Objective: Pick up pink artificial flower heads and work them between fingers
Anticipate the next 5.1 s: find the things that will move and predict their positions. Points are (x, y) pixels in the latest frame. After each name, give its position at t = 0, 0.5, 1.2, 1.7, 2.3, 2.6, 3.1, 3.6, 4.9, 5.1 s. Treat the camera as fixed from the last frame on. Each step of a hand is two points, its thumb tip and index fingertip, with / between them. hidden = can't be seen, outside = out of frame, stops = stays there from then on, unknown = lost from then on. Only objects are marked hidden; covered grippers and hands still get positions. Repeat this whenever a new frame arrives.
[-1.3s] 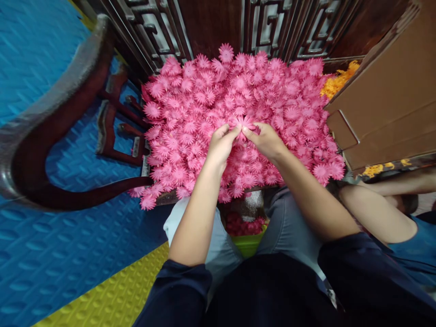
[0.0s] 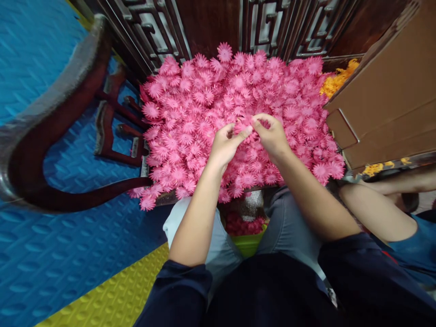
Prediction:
pink artificial flower head: (243, 126) (237, 127) (231, 125) (236, 126) (235, 124) (236, 124) (241, 121) (230, 126) (240, 121) (242, 120)
left hand: (253, 126)/(247, 131) (237, 125)/(234, 129) (238, 120)/(230, 128) (235, 126)/(232, 126) (237, 126)/(231, 126) (240, 122)/(232, 121) (247, 124)/(240, 120) (235, 122)/(228, 129) (241, 124)/(238, 113) (245, 125)/(241, 117)

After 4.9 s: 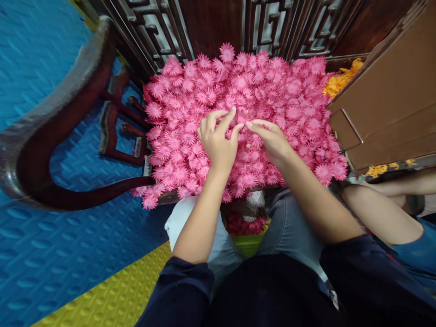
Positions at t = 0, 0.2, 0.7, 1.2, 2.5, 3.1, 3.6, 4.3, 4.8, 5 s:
pink artificial flower head: (242, 121) (244, 120) (244, 122) (243, 123) (244, 122) (247, 125) (244, 122) (238, 122) (236, 124) (233, 125)
left hand: (243, 124)/(240, 113) (247, 125)/(243, 117) (243, 123)/(239, 120) (244, 121)/(240, 118) (236, 124)/(236, 116) (245, 126)/(245, 128) (244, 121)/(238, 129) (244, 121)/(240, 124) (246, 120)/(235, 124) (245, 119)/(236, 125)
right hand: (245, 122)/(244, 127) (247, 120)/(246, 127) (245, 123)/(247, 129) (247, 120)/(243, 122) (249, 122)/(246, 122) (247, 123)/(248, 124) (245, 125)/(246, 125) (245, 124)/(247, 125) (244, 127)/(244, 128) (238, 132)/(240, 129)

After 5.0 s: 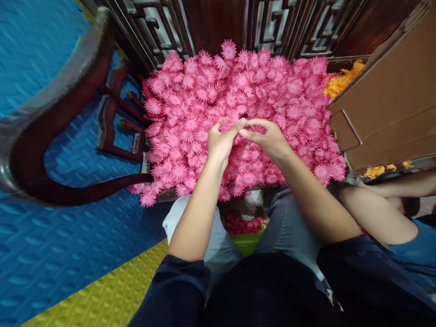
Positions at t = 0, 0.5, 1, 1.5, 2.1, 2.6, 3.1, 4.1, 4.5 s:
pink artificial flower head: (234, 123) (238, 124) (235, 125) (237, 133) (237, 130) (244, 123) (242, 126) (245, 127) (240, 125)
left hand: (246, 117)/(237, 123) (248, 126)/(241, 125) (246, 128)/(237, 125) (244, 118)/(237, 125) (242, 116)/(238, 121) (241, 115)/(242, 120) (244, 123)/(236, 115) (247, 117)/(241, 116) (247, 124)/(237, 121)
right hand: (239, 130)/(241, 128) (255, 117)/(255, 118) (252, 121)/(254, 119) (239, 128)/(241, 129) (236, 133)/(239, 132) (251, 119)/(250, 121) (256, 117)/(258, 116) (248, 120)/(247, 122) (252, 116)/(252, 118)

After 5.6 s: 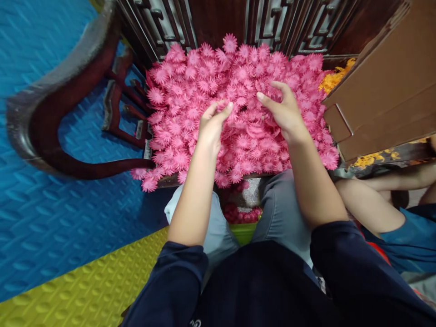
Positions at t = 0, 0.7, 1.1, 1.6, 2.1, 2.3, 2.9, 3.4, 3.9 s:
pink artificial flower head: (224, 111) (239, 122) hidden hidden hidden hidden hidden hidden hidden
pink artificial flower head: hidden hidden hidden hidden hidden (242, 112) (242, 121) (241, 119) (247, 125)
left hand: (233, 101)/(227, 104) (238, 108)/(239, 115) (204, 106)/(205, 110) (259, 131)/(257, 120) (252, 124)/(248, 115) (240, 116)/(238, 116) (243, 109)/(237, 115) (235, 99)/(237, 118) (241, 105)/(246, 116)
right hand: (257, 97)/(260, 90) (241, 117)/(244, 120) (271, 106)/(272, 107) (267, 93)/(251, 106) (261, 93)/(245, 104) (250, 103)/(241, 112) (245, 115)/(246, 118) (242, 112)/(246, 119) (245, 117)/(253, 126)

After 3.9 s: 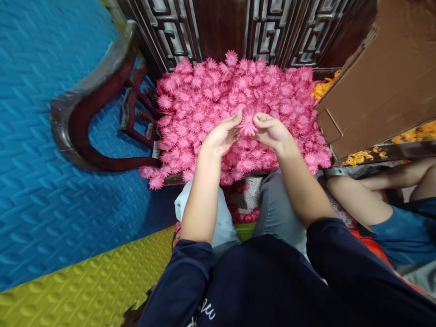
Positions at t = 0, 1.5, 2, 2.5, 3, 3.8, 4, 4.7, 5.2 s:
pink artificial flower head: (248, 124) (244, 118) stops
left hand: (242, 107)/(247, 117) (245, 115)/(242, 116) (246, 119)/(241, 117) (246, 114)/(242, 116) (246, 113)/(242, 117) (239, 112)/(235, 119) (240, 112)/(233, 119) (239, 112)/(238, 116) (242, 117)/(240, 118)
right hand: (246, 117)/(253, 125) (244, 116)/(244, 120) (243, 117)/(243, 120) (244, 115)/(244, 119) (246, 115)/(243, 117) (243, 114)/(238, 114) (243, 113)/(238, 117) (241, 113)/(235, 118) (243, 110)/(240, 118)

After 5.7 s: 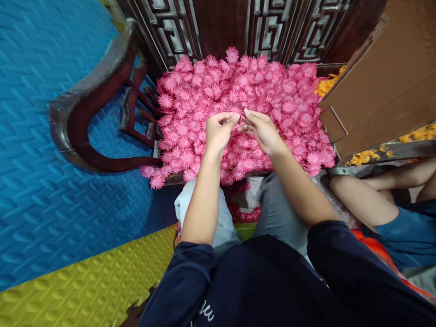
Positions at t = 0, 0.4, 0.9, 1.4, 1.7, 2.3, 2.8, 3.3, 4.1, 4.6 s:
left hand: (241, 115)/(241, 116) (241, 112)/(239, 115) (247, 116)/(244, 106) (245, 114)/(241, 115) (244, 111)/(241, 117) (244, 112)/(242, 118) (239, 114)/(239, 118) (243, 116)/(242, 117) (239, 116)/(243, 118) (236, 114)/(237, 120)
right hand: (244, 107)/(238, 115) (240, 112)/(239, 119) (250, 107)/(247, 113) (248, 111)/(246, 114) (244, 110)/(243, 114) (246, 108)/(244, 114) (241, 113)/(242, 118) (243, 111)/(245, 116) (239, 112)/(239, 122) (242, 109)/(242, 120)

